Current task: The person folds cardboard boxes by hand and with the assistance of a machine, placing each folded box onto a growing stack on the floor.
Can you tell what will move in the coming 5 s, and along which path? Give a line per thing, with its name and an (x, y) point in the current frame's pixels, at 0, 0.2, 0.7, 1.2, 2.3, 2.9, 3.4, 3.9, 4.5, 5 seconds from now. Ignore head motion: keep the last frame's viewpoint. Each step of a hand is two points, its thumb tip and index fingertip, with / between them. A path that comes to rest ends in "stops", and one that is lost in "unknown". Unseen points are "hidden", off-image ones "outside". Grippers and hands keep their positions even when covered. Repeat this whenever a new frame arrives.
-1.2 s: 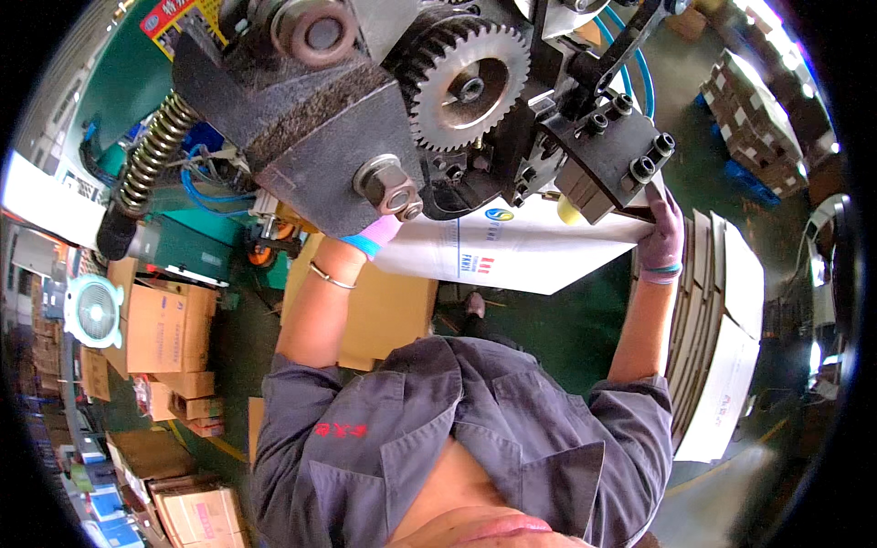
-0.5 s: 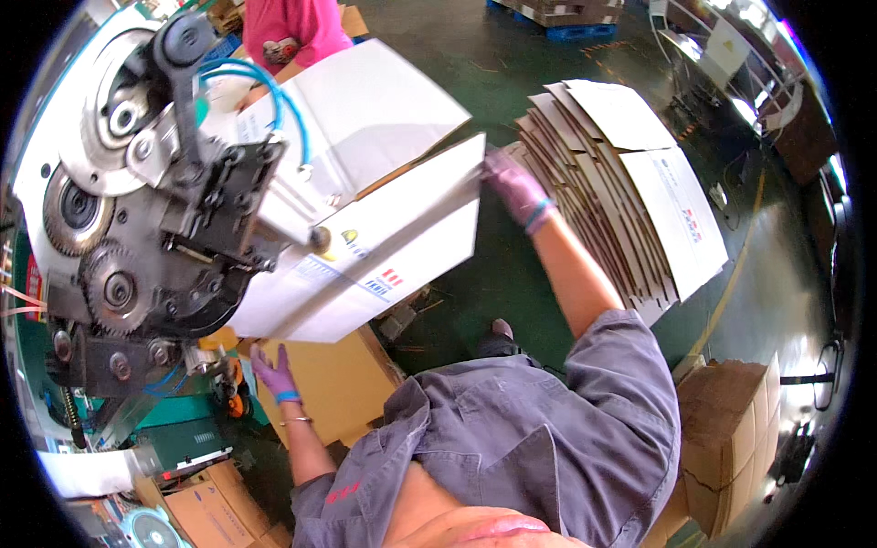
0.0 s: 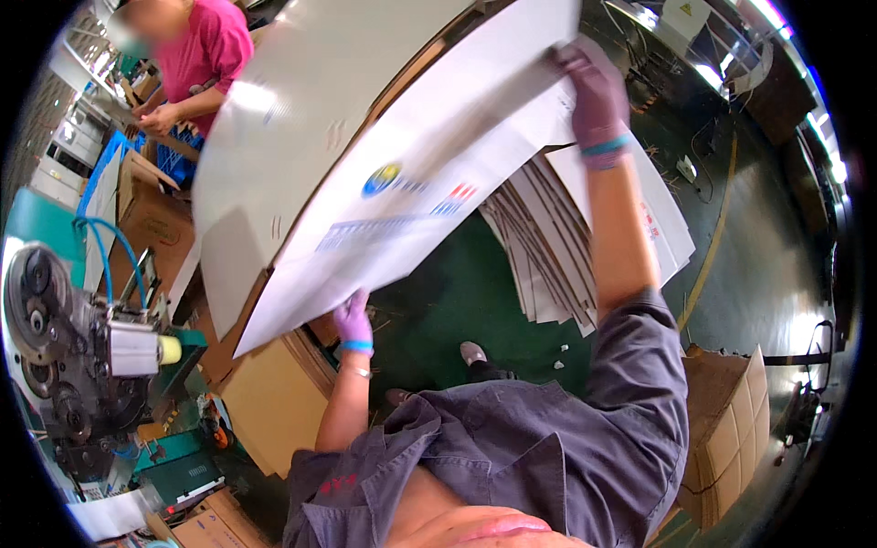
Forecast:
white printed cardboard box: (391, 164) (519, 82) (565, 113) (512, 171) stops
brown and white cardboard sheet with logos: (271, 404) (271, 404) (271, 404) (271, 404) (274, 425) (296, 400) (289, 382) (327, 336) (286, 333) (279, 322)
brown and white cardboard sheet: hidden (228, 179) (228, 179) (228, 179) (228, 179) (228, 179) (228, 179) (228, 179) (283, 150) (338, 158)
left hand: (360, 289)/(354, 280) (479, 184)/(473, 185) (572, 252)/(559, 232) (368, 395)/(363, 402) (304, 454)/(304, 449) (255, 432)/(261, 427) (255, 423)/(229, 408) (216, 415)/(193, 404) (178, 378)/(165, 365) (185, 357)/(164, 345)
right hand: (569, 62)/(565, 41) (643, 52)/(668, 19) (584, 182)/(594, 148) (544, 197)/(546, 173) (314, 418)/(294, 414) (330, 391)/(314, 385) (312, 335)/(300, 330) (264, 144)/(251, 171) (276, 177)/(269, 174) (263, 182)/(261, 181)

